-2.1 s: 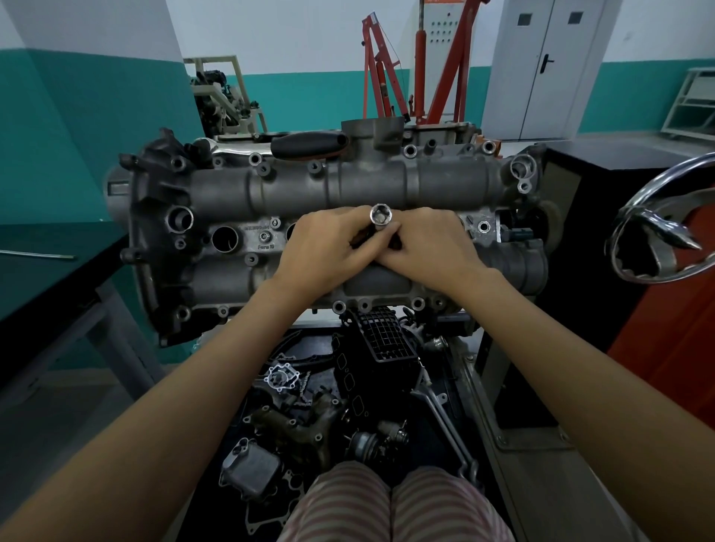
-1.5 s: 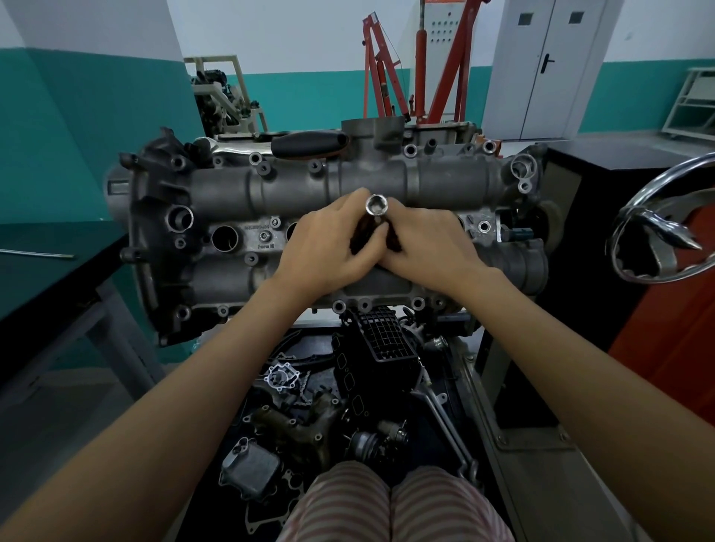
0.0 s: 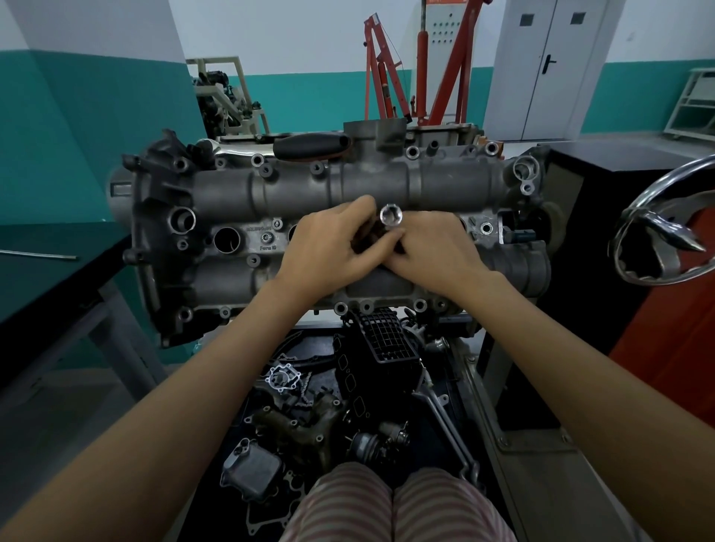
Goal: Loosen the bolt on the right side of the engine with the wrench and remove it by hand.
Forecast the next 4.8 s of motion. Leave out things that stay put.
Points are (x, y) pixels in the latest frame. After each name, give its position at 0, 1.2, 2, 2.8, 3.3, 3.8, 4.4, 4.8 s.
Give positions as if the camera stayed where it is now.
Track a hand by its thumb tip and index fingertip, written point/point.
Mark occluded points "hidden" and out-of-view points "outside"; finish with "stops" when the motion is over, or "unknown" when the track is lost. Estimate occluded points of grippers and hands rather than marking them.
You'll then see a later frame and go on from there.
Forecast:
chrome socket extension bar: (390, 217) (375, 224) (380, 202) (377, 220) (383, 221) (384, 219) (384, 222) (381, 217)
left hand: (395, 224)/(363, 234) (395, 221)/(363, 234) (381, 222)/(371, 221) (397, 222)/(365, 236) (395, 224)/(370, 241) (392, 222)/(371, 238) (394, 222)/(361, 236) (394, 222)/(364, 240)
right hand: (371, 235)/(387, 236) (363, 238)/(375, 231) (371, 234)/(380, 217) (366, 234)/(379, 232) (365, 237)/(380, 230) (364, 237)/(383, 233) (366, 236)/(384, 235) (365, 234)/(378, 230)

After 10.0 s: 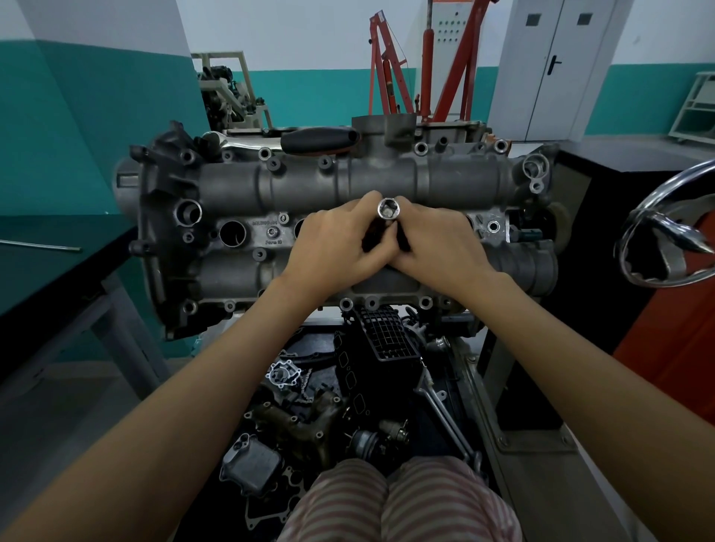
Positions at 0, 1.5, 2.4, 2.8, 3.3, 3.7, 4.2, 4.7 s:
right hand: (376, 230)/(390, 216) (376, 230)/(393, 232) (374, 225)/(383, 217) (377, 231)/(393, 232) (378, 232)/(398, 235) (371, 231)/(386, 222) (374, 231)/(389, 224) (374, 222)/(385, 210)

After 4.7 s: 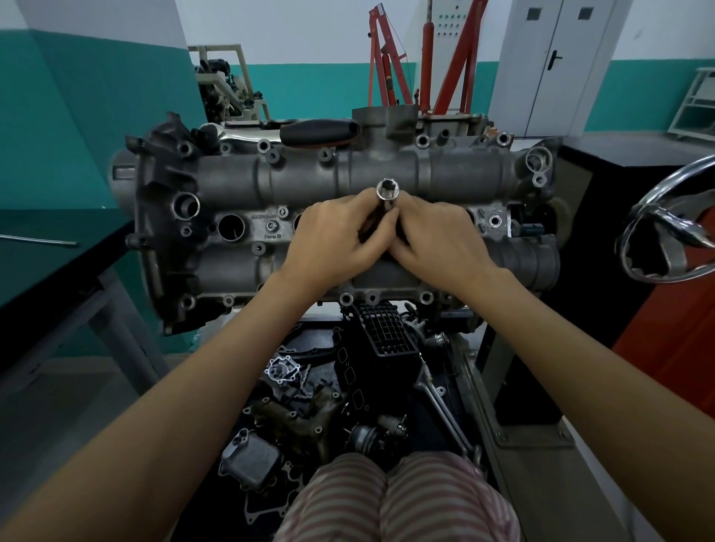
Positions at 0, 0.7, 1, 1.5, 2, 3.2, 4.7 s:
right hand: (375, 216)/(386, 203) (378, 223)/(392, 218) (376, 221)/(393, 220) (382, 222)/(397, 221) (374, 222)/(385, 216) (372, 222)/(390, 216) (381, 227)/(402, 234)

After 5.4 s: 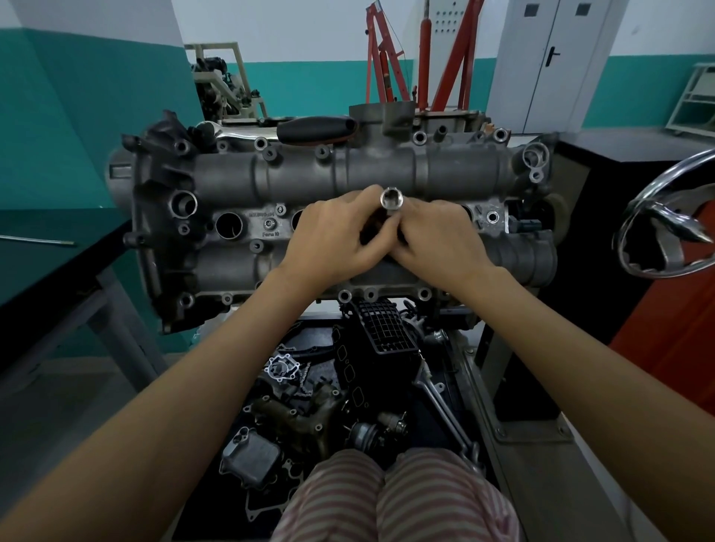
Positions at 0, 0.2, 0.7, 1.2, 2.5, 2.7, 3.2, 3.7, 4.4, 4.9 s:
left hand: (393, 209)/(373, 217) (391, 208)/(369, 222) (392, 207)/(370, 221) (390, 208)/(373, 217) (398, 205)/(373, 228) (399, 206)/(376, 220) (398, 202)/(382, 215) (388, 209)/(374, 214) (400, 205)/(378, 220) (400, 205)/(364, 230)
right hand: (373, 219)/(387, 211) (373, 222)/(387, 212) (370, 221)/(383, 212) (372, 221)/(385, 206) (376, 229)/(398, 231) (374, 221)/(390, 218) (370, 224)/(386, 215) (374, 222)/(389, 209) (374, 221)/(390, 215) (375, 222)/(392, 217)

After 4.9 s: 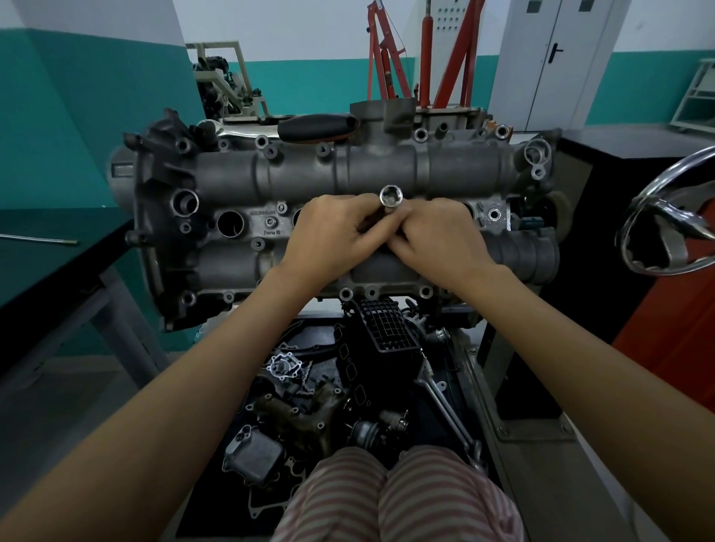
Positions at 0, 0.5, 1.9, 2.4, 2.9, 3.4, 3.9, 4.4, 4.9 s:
left hand: (401, 203)/(365, 228) (402, 201)/(375, 220) (398, 201)/(380, 210) (394, 202)/(379, 213) (395, 206)/(372, 206) (395, 203)/(379, 207) (392, 208)/(379, 205) (393, 205)/(379, 209) (391, 205)/(379, 204)
right hand: (376, 220)/(393, 215) (377, 219)/(390, 212) (373, 220)/(389, 210) (373, 219)/(387, 207) (376, 216)/(389, 210) (374, 219)/(392, 210) (376, 216)/(394, 209) (378, 215)/(393, 211) (375, 215)/(388, 198)

